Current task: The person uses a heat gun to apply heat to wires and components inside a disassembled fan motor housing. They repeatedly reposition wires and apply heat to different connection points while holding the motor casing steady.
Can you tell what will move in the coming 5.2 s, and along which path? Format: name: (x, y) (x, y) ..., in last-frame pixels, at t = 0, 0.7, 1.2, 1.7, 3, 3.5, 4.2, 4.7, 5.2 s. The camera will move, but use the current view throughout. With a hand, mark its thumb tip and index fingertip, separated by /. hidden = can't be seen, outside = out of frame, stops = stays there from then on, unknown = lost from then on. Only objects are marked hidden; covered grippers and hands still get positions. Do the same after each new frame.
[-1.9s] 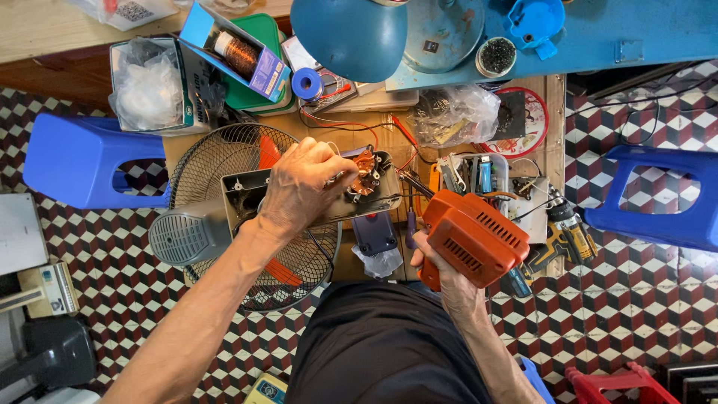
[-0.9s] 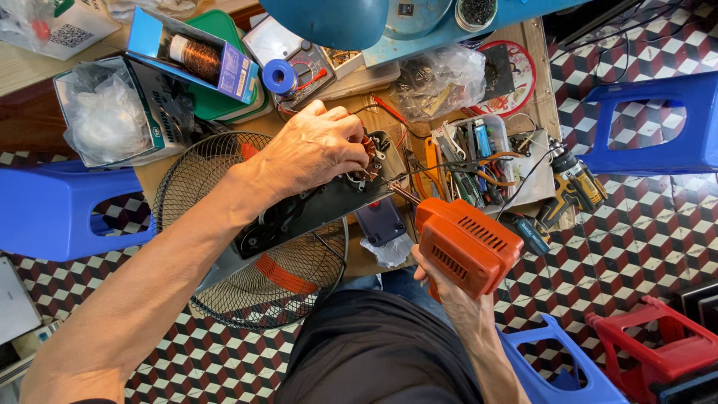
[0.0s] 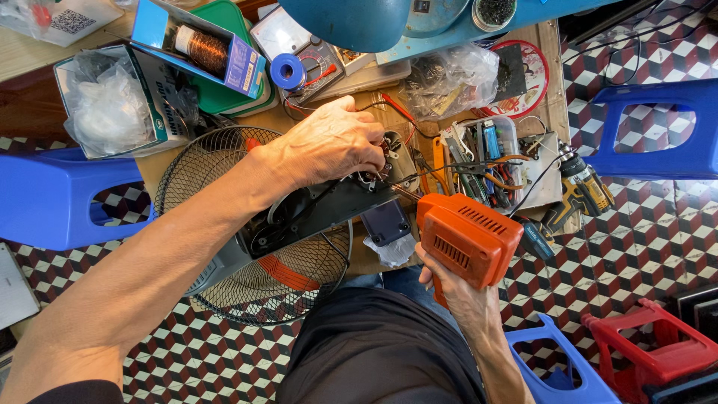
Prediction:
orange soldering gun: (466, 238) (462, 239) (464, 241) (527, 223) (504, 144) (489, 153) (514, 158) (535, 156) (498, 103)
strand of solder wire: hidden hidden hidden hidden hidden hidden (344, 99) (380, 91) (371, 121)
left hand: (377, 179)/(375, 172) (375, 175)/(370, 171) (377, 173)/(374, 164) (371, 170)/(373, 161) (325, 96)/(333, 83) (332, 97)/(345, 79) (327, 122)/(317, 118) (363, 109)/(359, 106) (331, 135)/(336, 131)
right hand: (429, 258)/(419, 250) (420, 249)/(421, 251) (420, 257)/(421, 250) (471, 223)/(489, 201) (456, 162)/(454, 171) (446, 168)/(448, 181) (465, 171)/(464, 167) (486, 159)/(473, 137) (468, 94)/(432, 80)

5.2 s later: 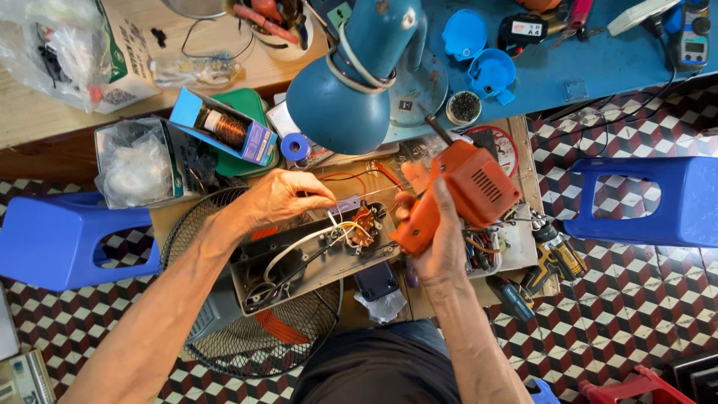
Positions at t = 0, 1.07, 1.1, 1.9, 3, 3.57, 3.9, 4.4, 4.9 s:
orange soldering gun: (468, 189) (460, 253) (455, 254) (435, 241) (463, 252) (455, 236) stops
strand of solder wire: (365, 195) (324, 193) (322, 193) (343, 223) (343, 180) stops
left hand: (329, 206)/(335, 202) (297, 202)/(291, 196) (297, 203)/(290, 198) (333, 237)/(340, 216) (337, 197)/(339, 182) (344, 194)/(346, 187) stops
right hand: (442, 182)/(416, 166) (398, 259)/(406, 219) (392, 260)/(402, 220) (369, 252)/(385, 208) (418, 266)/(417, 256) (416, 254)/(411, 246) (410, 254)/(408, 245) (411, 255)/(408, 247) (415, 257)/(414, 248)

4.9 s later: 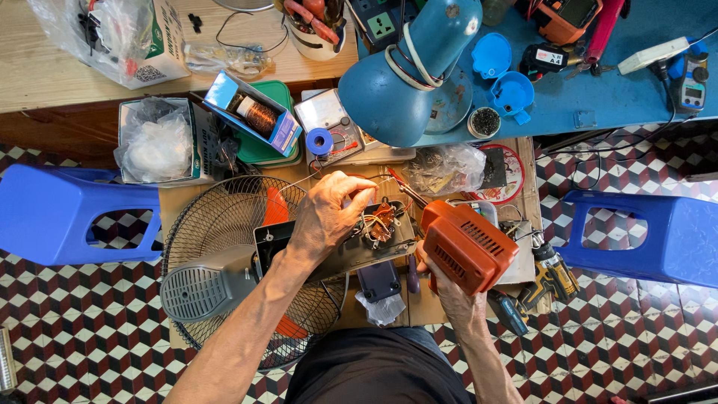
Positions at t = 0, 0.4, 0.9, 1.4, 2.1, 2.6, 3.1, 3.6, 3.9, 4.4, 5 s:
orange soldering gun: (466, 245) (464, 245) (463, 247) (463, 248) (524, 287) (564, 288) (597, 122) (572, 91) (574, 94) (576, 99) (576, 99)
strand of solder wire: (368, 177) (368, 176) (368, 177) (368, 178) hidden hidden hidden (296, 180) stops
left hand: (370, 194)/(371, 189) (370, 193)/(371, 188) (372, 194)/(371, 188) (373, 196)/(374, 189) (338, 168)/(333, 144) (350, 164)/(340, 131) (314, 294)/(287, 271) (339, 274)/(325, 255) (337, 236)/(331, 225) (333, 210)/(335, 201) (337, 216)/(332, 211)
right hand: (426, 260)/(425, 253) (424, 258)/(423, 254) (424, 261)/(424, 252) (421, 259)/(420, 250) (477, 284)/(481, 279) (519, 282)/(546, 264) (588, 138)/(626, 114) (556, 106)/(609, 79) (571, 122)/(615, 91) (395, 223)/(397, 220) (400, 208)/(398, 207)

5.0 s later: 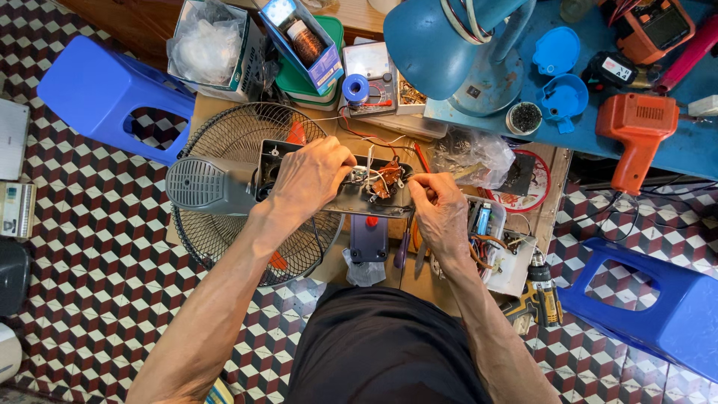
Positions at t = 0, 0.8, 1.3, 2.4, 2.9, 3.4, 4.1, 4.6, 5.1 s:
brown fan switch with attached wires: (385, 178) (384, 178) (378, 181) (368, 186) (374, 191) (367, 193) (358, 189) (358, 190) (360, 196)
left hand: (350, 169)/(347, 163) (345, 173)/(343, 169) (344, 174)/(344, 168) (338, 190)/(337, 183) (340, 185)/(328, 181) (337, 204)/(325, 185) (333, 200)/(325, 190) (353, 213)/(335, 170) (355, 219)/(347, 202)
right hand: (413, 182)/(412, 182) (396, 172)/(397, 167) (388, 162)/(384, 150) (348, 164)/(343, 153) (326, 159)/(338, 170) (337, 183)/(337, 179) (343, 169)/(339, 164) (343, 169)/(339, 164) (344, 178)/(344, 170)

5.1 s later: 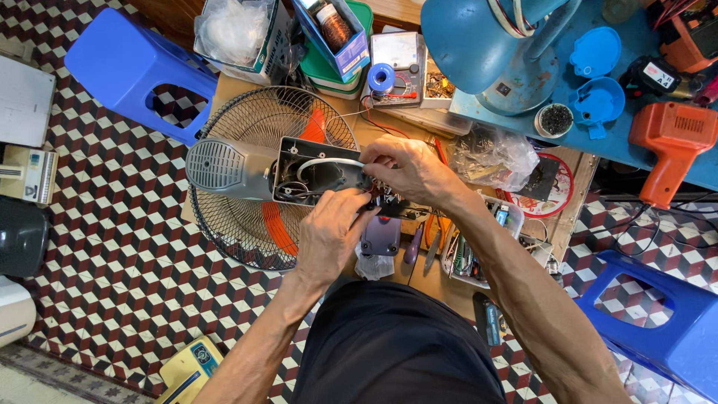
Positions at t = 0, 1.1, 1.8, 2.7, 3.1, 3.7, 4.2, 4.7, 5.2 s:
brown fan switch with attached wires: (380, 191) (397, 190) (391, 185) (397, 187) (398, 191) (400, 193) (393, 192) (385, 197) (387, 195)
left hand: (373, 214)/(367, 195) (347, 190)/(353, 180) (353, 200)/(347, 184) (391, 212)/(389, 195) (391, 216)/(391, 204) (392, 211)/(386, 206) (388, 209)/(380, 201) (385, 213)/(376, 212) (393, 240)/(384, 210)
right hand: (365, 171)/(365, 162) (411, 206)/(415, 189) (386, 205)/(388, 195) (399, 211)/(397, 199) (399, 202)/(410, 186) (431, 194)/(435, 186) (414, 198)/(404, 192) (393, 203)/(395, 198) (393, 201)/(395, 194)

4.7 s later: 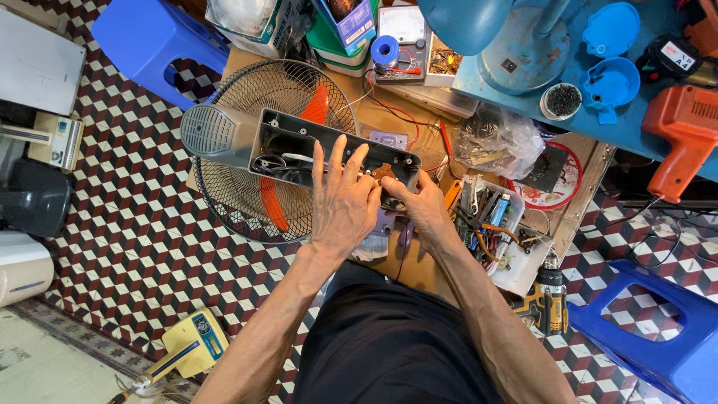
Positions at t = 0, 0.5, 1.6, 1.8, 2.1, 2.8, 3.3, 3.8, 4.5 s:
orange soldering gun: (687, 123) (687, 123) (687, 123) (687, 123) (687, 123) (687, 123) (687, 123) (687, 123) (672, 108)
brown fan switch with attached wires: (381, 174) (384, 173) (380, 170) (380, 169) (380, 170) (370, 167) (377, 171) (371, 169) (364, 162)
left hand: (378, 188)/(369, 187) (384, 216)/(376, 185) (379, 188)/(373, 188) (378, 186)/(373, 188) (375, 187)/(372, 192) (367, 188)/(361, 186) (365, 195)/(353, 188) (365, 184)/(359, 183) (356, 177)/(351, 176)
right hand: (389, 181)/(393, 178) (389, 178)/(393, 173) (379, 170)/(380, 168) (378, 169)/(378, 166) (391, 170)/(389, 166) (371, 171)/(370, 163) (376, 165)/(371, 160) (381, 157)/(375, 169) (691, 118)/(648, 124)

